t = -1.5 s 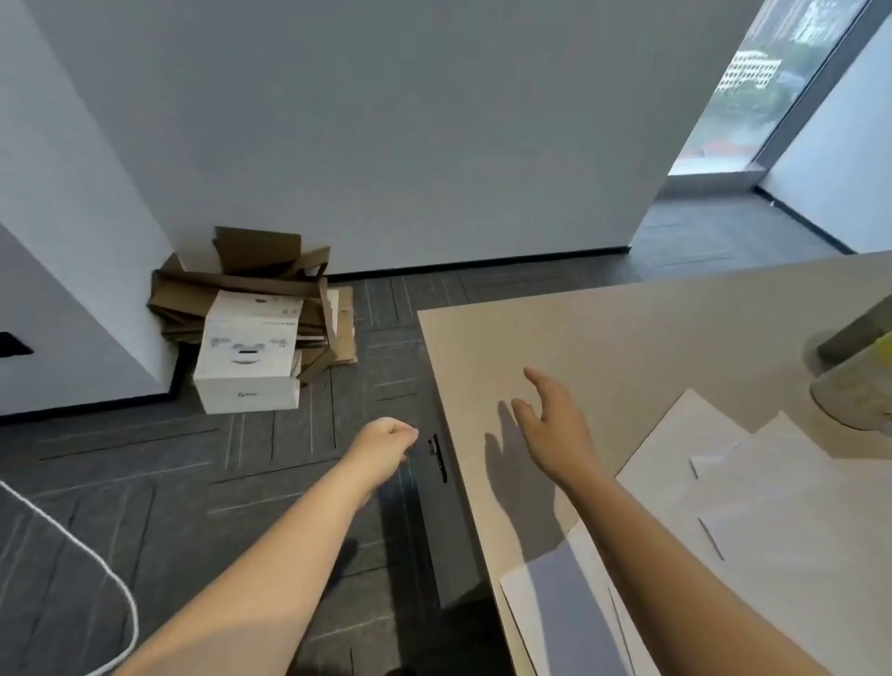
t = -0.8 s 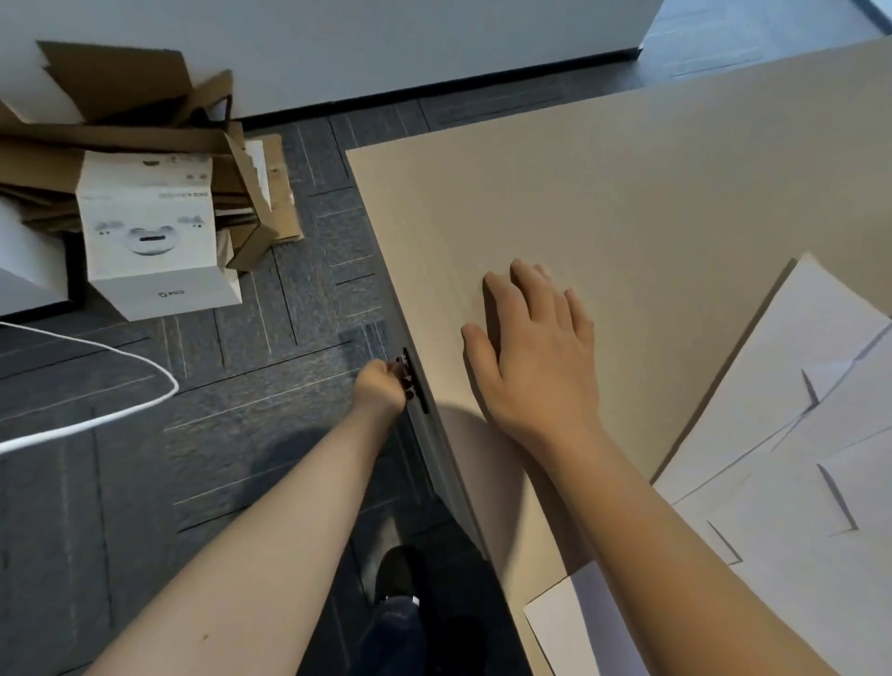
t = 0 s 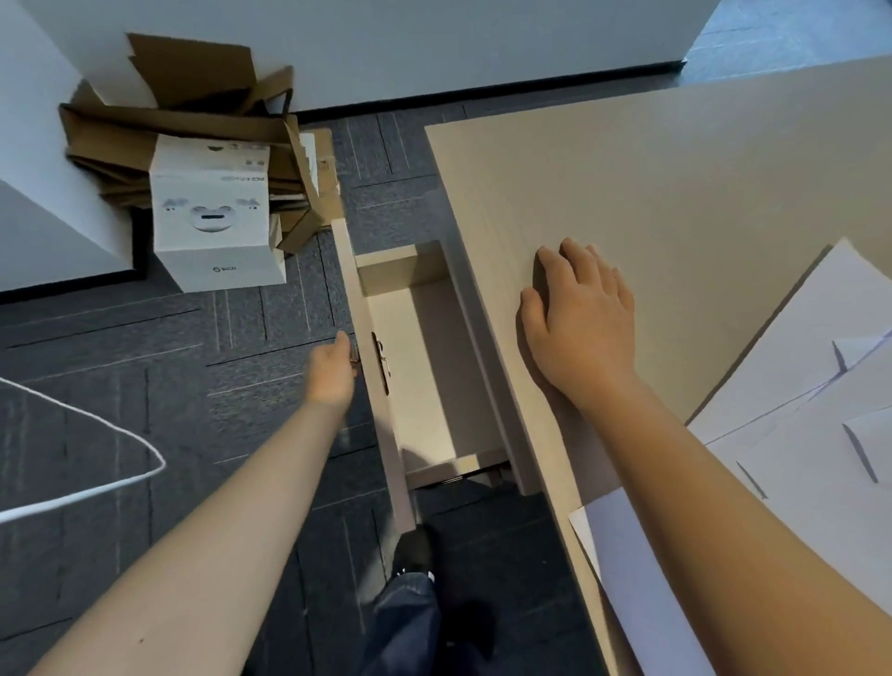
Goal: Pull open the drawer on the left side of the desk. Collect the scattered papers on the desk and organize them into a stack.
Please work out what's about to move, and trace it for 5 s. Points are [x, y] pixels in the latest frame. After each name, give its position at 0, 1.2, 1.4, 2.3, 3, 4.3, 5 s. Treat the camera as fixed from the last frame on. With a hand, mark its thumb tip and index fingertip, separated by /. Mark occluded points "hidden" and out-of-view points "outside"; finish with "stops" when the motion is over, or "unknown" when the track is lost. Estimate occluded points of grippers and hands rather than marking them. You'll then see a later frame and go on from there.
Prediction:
light wooden drawer: [415, 365] [367, 363] stops
bunch of white paper sheets: [794, 474] [794, 474] [794, 474] [871, 653] [854, 642] outside [824, 537]
left hand: [345, 332]/[361, 357] [383, 372]/[376, 340] [668, 408]/[642, 364] outside/[818, 479] outside outside outside/[891, 435]
right hand: [529, 285]/[542, 247] [672, 384]/[664, 334] outside outside outside outside outside

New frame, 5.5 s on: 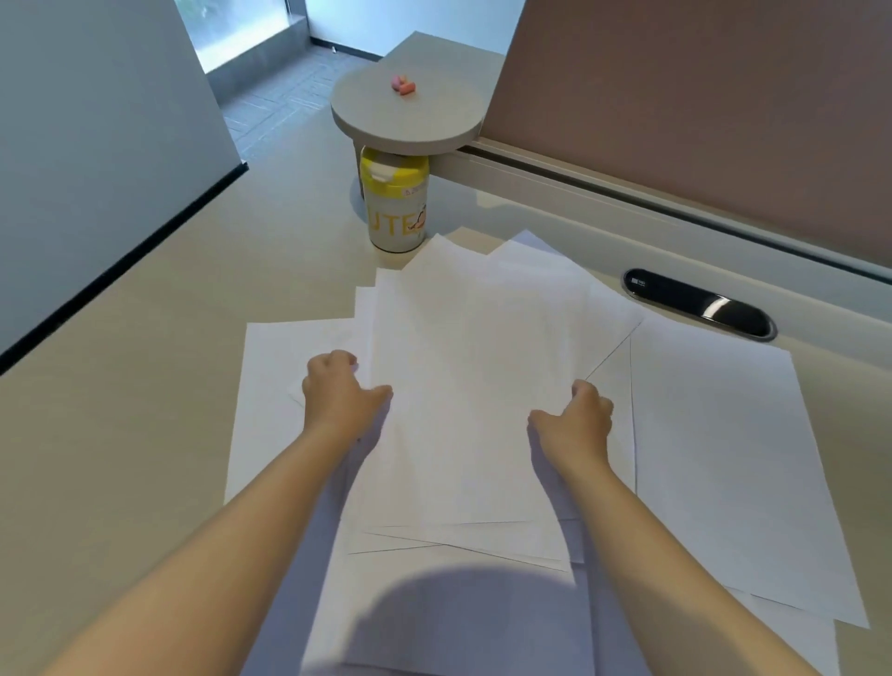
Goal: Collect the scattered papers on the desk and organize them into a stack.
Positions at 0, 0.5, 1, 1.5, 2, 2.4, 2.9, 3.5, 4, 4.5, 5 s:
bunch of white paper sheets: [460, 439] [474, 431] [510, 418] [472, 411] [429, 421] [433, 435] [486, 497] [490, 515] [540, 470] [577, 513] [598, 534]
left hand: [387, 380]/[352, 357] [357, 370]/[353, 364] [407, 341]/[386, 323] [326, 364]/[324, 360] [328, 416]/[331, 426] [353, 438]/[353, 436] [398, 495]/[390, 490] [407, 512]/[391, 511] [450, 457]/[454, 445] [478, 467]/[463, 472] [514, 495]/[491, 476]
right hand: [538, 409]/[576, 381] [570, 417]/[568, 413] [614, 422]/[614, 413] [574, 405]/[575, 396] [515, 398]/[534, 392] [513, 419]/[509, 394] [571, 471]/[572, 469] [569, 487]/[553, 471] [630, 450]/[608, 418] [715, 491]/[725, 446] [696, 490]/[699, 499]

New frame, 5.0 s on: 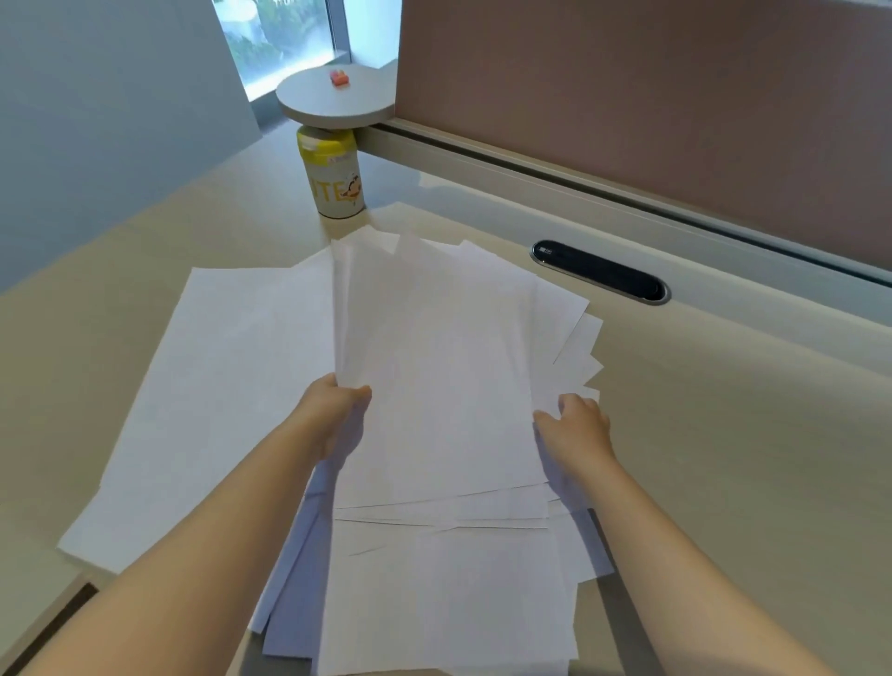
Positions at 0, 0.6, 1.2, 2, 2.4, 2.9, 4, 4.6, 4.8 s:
bunch of white paper sheets: [443, 439] [396, 414] [390, 400] [432, 376] [437, 387] [427, 419] [427, 413] [394, 386] [350, 406]
left hand: [367, 394]/[362, 387] [299, 374]/[301, 362] [304, 353]/[312, 344] [286, 373]/[249, 352] [279, 403]/[256, 395] [305, 343]/[314, 360] [223, 414]/[181, 409] [223, 378]/[241, 370] [250, 335]/[280, 350]
right hand: [538, 411]/[544, 422] [513, 400]/[512, 399] [474, 393]/[472, 352] [511, 360]/[514, 338] [516, 370]/[521, 346] [492, 393]/[485, 377] [514, 374]/[510, 352] [471, 355]/[473, 331] [423, 375]/[415, 350]

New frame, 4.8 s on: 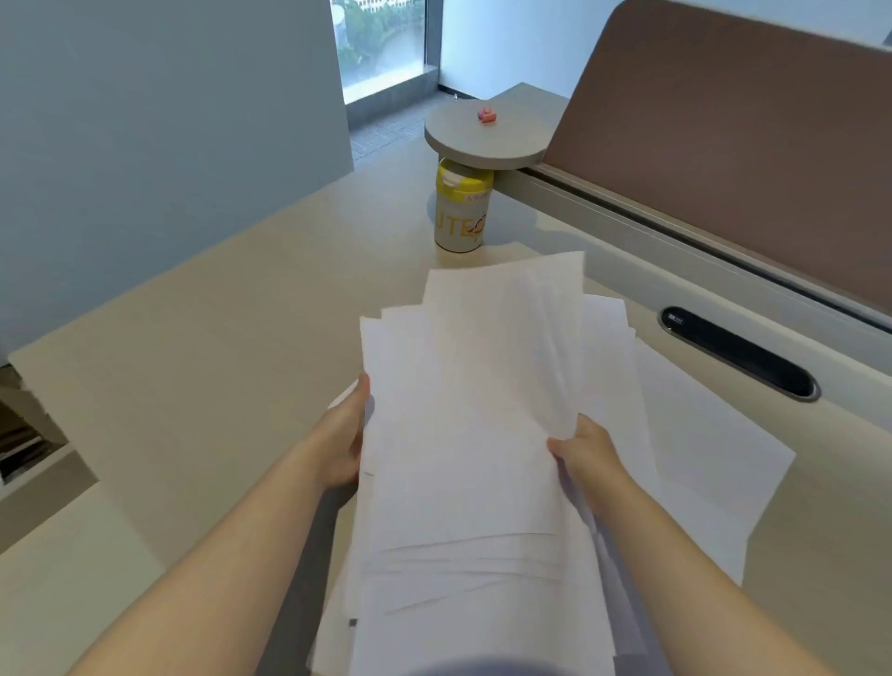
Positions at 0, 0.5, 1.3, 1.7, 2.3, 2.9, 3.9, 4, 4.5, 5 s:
bunch of white paper sheets: [471, 467] [456, 463] [490, 544] [545, 598] [601, 600] [633, 523] [643, 515] [659, 514] [623, 477] [532, 437]
left hand: [385, 378]/[400, 392] [376, 412]/[377, 392] [391, 447]/[392, 420] [458, 479]/[452, 470] [549, 521]/[553, 508] [564, 451]/[551, 444] [536, 437]/[510, 412] [514, 440]/[491, 404] [488, 391]/[482, 393] [456, 385]/[457, 392]
right hand: [552, 447]/[541, 415] [623, 446]/[653, 430] [663, 568]/[677, 574] [704, 625]/[711, 636] [687, 607]/[686, 592] [787, 578]/[708, 516] [726, 513]/[724, 482] [750, 518]/[748, 485] [702, 473]/[705, 454] [607, 429]/[607, 407]

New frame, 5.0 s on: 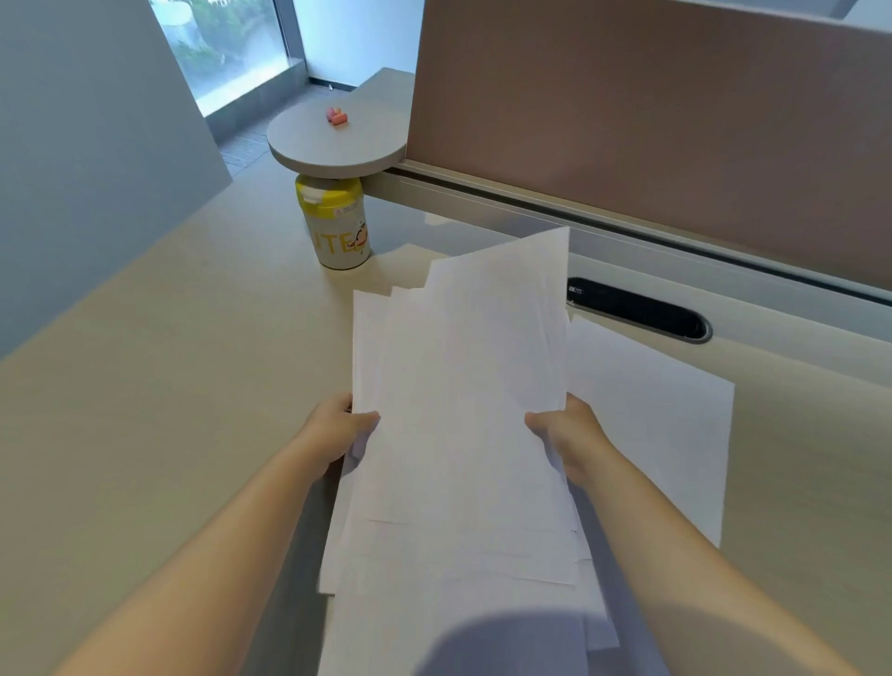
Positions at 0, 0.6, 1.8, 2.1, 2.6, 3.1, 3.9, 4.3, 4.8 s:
bunch of white paper sheets: [460, 453] [484, 469] [506, 451] [501, 444] [469, 489] [450, 516] [488, 487] [494, 489] [489, 470]
left hand: [370, 419]/[371, 429] [398, 419]/[385, 421] [426, 405]/[413, 401] [422, 397]/[418, 392] [380, 441]/[342, 423] [338, 498]/[351, 499] [355, 509]/[353, 529] [368, 535]/[367, 545] [367, 509]/[361, 496]
right hand: [530, 425]/[527, 399] [598, 439]/[619, 431] [620, 457]/[649, 411] [616, 427]/[594, 406] [550, 457]/[543, 441] [523, 469]/[525, 447] [575, 447]/[573, 418] [571, 448]/[569, 421] [565, 440]/[562, 417]

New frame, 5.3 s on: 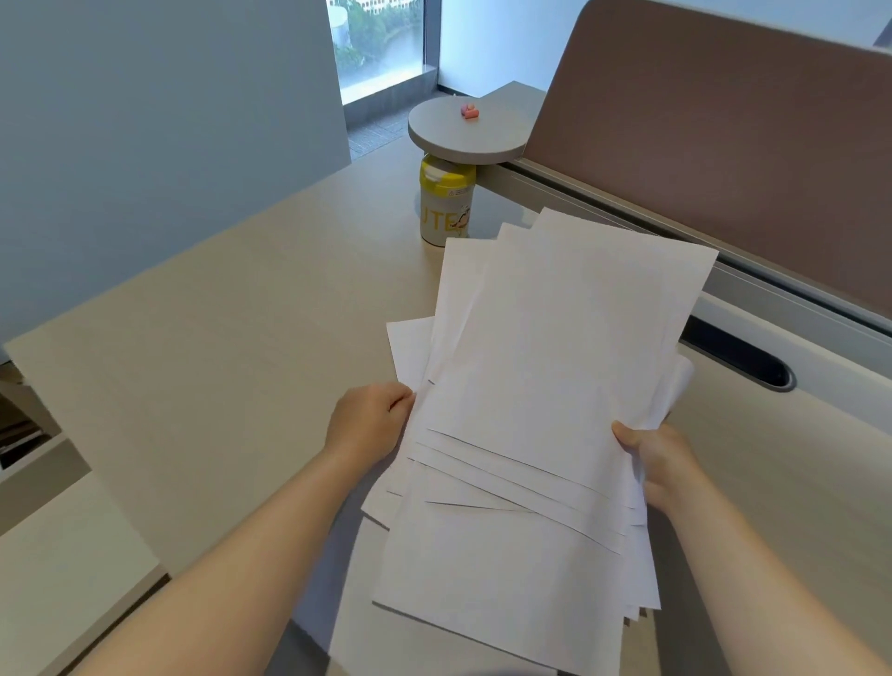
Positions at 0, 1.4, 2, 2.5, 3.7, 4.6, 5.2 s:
bunch of white paper sheets: [527, 439] [495, 433] [497, 129] [497, 235] [493, 209] [492, 259] [485, 270]
left hand: [405, 392]/[402, 424] [419, 390]/[414, 395] [375, 214]/[355, 173] [404, 267]/[376, 233] [408, 161]/[398, 118] [422, 145]/[416, 126] [375, 96]/[382, 89]
right hand: [605, 429]/[604, 417] [562, 393]/[560, 386] [588, 239]/[606, 226] [579, 293]/[587, 270] [590, 179]/[614, 141] [569, 232]/[599, 193] [616, 200]/[620, 151]

